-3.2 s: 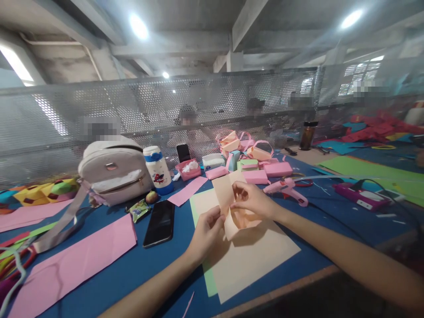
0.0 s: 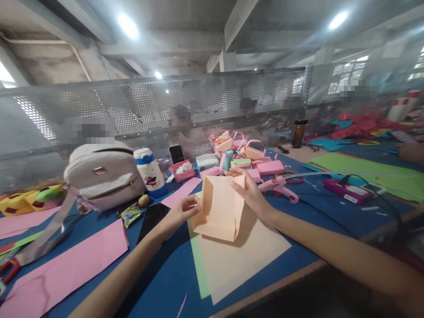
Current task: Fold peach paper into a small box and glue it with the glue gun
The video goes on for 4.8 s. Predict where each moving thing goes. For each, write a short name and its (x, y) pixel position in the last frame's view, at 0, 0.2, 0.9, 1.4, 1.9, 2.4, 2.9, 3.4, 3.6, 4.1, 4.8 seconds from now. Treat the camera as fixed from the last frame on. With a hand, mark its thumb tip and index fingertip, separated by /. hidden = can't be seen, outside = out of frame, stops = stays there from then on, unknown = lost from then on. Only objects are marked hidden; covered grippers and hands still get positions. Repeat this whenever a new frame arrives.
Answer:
left hand: (205, 206)/(200, 206) (205, 205)/(200, 206) (209, 205)/(202, 209) (213, 207)/(204, 210) (212, 207)/(208, 210) (210, 205)/(205, 209) (208, 205)/(203, 208) (207, 204)/(199, 202) (207, 204)/(202, 202) stops
right hand: (230, 181)/(231, 171) (229, 182)/(231, 172) (229, 183)/(228, 175) (228, 185)/(227, 176) (228, 186)/(226, 177) (215, 191)/(212, 188) (200, 200)/(191, 177) (200, 192)/(187, 174) (200, 183)/(190, 170) (202, 188)/(201, 186) (202, 196)/(195, 186)

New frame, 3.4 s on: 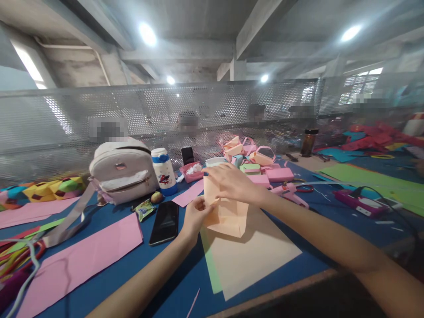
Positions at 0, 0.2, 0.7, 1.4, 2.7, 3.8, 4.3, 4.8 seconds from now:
folded peach paper box: (226, 208) (225, 206) (226, 204) (225, 204) (205, 193) (227, 190) stops
left hand: (221, 204)/(212, 201) (221, 204)/(215, 201) (222, 206)/(217, 202) (221, 203)/(216, 204) (210, 201)/(206, 212) (224, 215)/(229, 195) (225, 211)/(230, 193) (224, 209)/(208, 185)
right hand: (214, 192)/(203, 174) (214, 183)/(206, 170) (216, 188)/(215, 186) (216, 196)/(209, 186) (217, 220)/(223, 225) (223, 213)/(221, 215) (226, 200)/(224, 213) unknown

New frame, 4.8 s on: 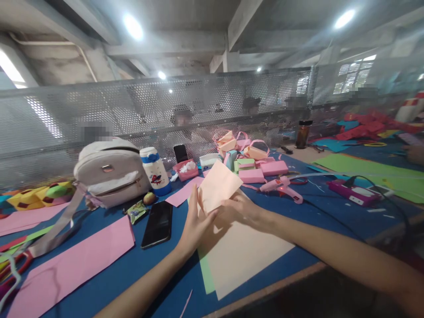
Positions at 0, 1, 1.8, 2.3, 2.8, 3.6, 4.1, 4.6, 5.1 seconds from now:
folded peach paper box: (218, 188) (215, 215) (213, 205) (213, 200) (214, 197) (215, 190) stops
left hand: (216, 207)/(199, 183) (207, 230)/(213, 225) (209, 217)/(211, 205) (200, 194)/(206, 200) (200, 194)/(203, 194) (217, 215)/(202, 181) (208, 202)/(209, 205) (198, 199)/(198, 216) (212, 216)/(210, 191)

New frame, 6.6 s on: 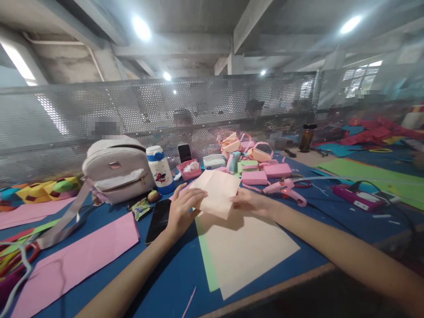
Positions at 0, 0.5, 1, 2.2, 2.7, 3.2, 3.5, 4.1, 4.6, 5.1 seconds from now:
folded peach paper box: (216, 192) (217, 190) (221, 193) (213, 187) (223, 192) (227, 193) (226, 194) (223, 200) stops
left hand: (202, 201)/(209, 196) (210, 211)/(214, 193) (210, 210)/(215, 203) (216, 208)/(223, 197) (216, 207)/(219, 198) (219, 206)/(218, 200) (219, 206)/(218, 201) (219, 207)/(220, 204) (217, 206)/(218, 208) (221, 212)/(219, 194)
right hand: (227, 200)/(219, 193) (228, 196)/(224, 193) (228, 199)/(224, 195) (221, 200)/(217, 193) (220, 204)/(223, 201) (220, 202)/(226, 200) (219, 201)/(224, 199) (220, 202)/(220, 201) (222, 200)/(222, 202) (223, 197)/(226, 200)

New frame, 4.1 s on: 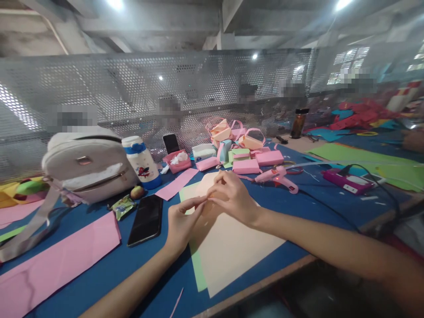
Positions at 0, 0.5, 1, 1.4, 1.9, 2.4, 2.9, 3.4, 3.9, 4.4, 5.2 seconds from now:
folded peach paper box: (211, 193) (206, 193) (208, 194) (209, 193) (209, 192) (211, 190) (210, 187) (208, 193) (202, 176) (201, 178) (200, 184)
left hand: (206, 202)/(207, 198) (204, 201)/(206, 203) (209, 207)/(207, 188) (202, 203)/(202, 187) (206, 202)/(201, 183) (210, 206)/(205, 191) (194, 192)/(193, 181) (200, 197)/(192, 177) (192, 192)/(184, 180) (189, 190)/(188, 183) (184, 188)/(186, 193)
right hand: (207, 196)/(207, 195) (210, 194)/(210, 196) (211, 190)/(215, 194) (213, 190)/(215, 193) (208, 198)/(213, 200) (208, 206)/(213, 208) (206, 216)/(208, 215) (206, 214)/(210, 218) (214, 196)/(211, 201) (215, 190)/(215, 196) (220, 182)/(218, 187)

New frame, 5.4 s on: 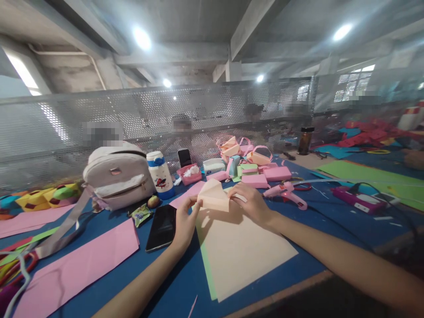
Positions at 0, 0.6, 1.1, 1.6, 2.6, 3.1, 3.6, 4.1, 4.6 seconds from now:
folded peach paper box: (214, 196) (217, 201) (219, 198) (219, 198) (220, 199) (219, 195) (213, 189) stops
left hand: (202, 199)/(202, 200) (222, 211)/(203, 195) (221, 215)/(204, 190) (218, 213)/(207, 191) (220, 215)/(204, 190) (220, 220)/(202, 190) (211, 205)/(190, 187) stops
right hand: (230, 195)/(230, 200) (225, 201)/(225, 206) (223, 206)/(225, 210) (224, 204)/(227, 209) (225, 208)/(226, 210) (235, 191)/(235, 196) (237, 205)/(240, 210) (291, 200)/(291, 199) (288, 194)/(291, 201)

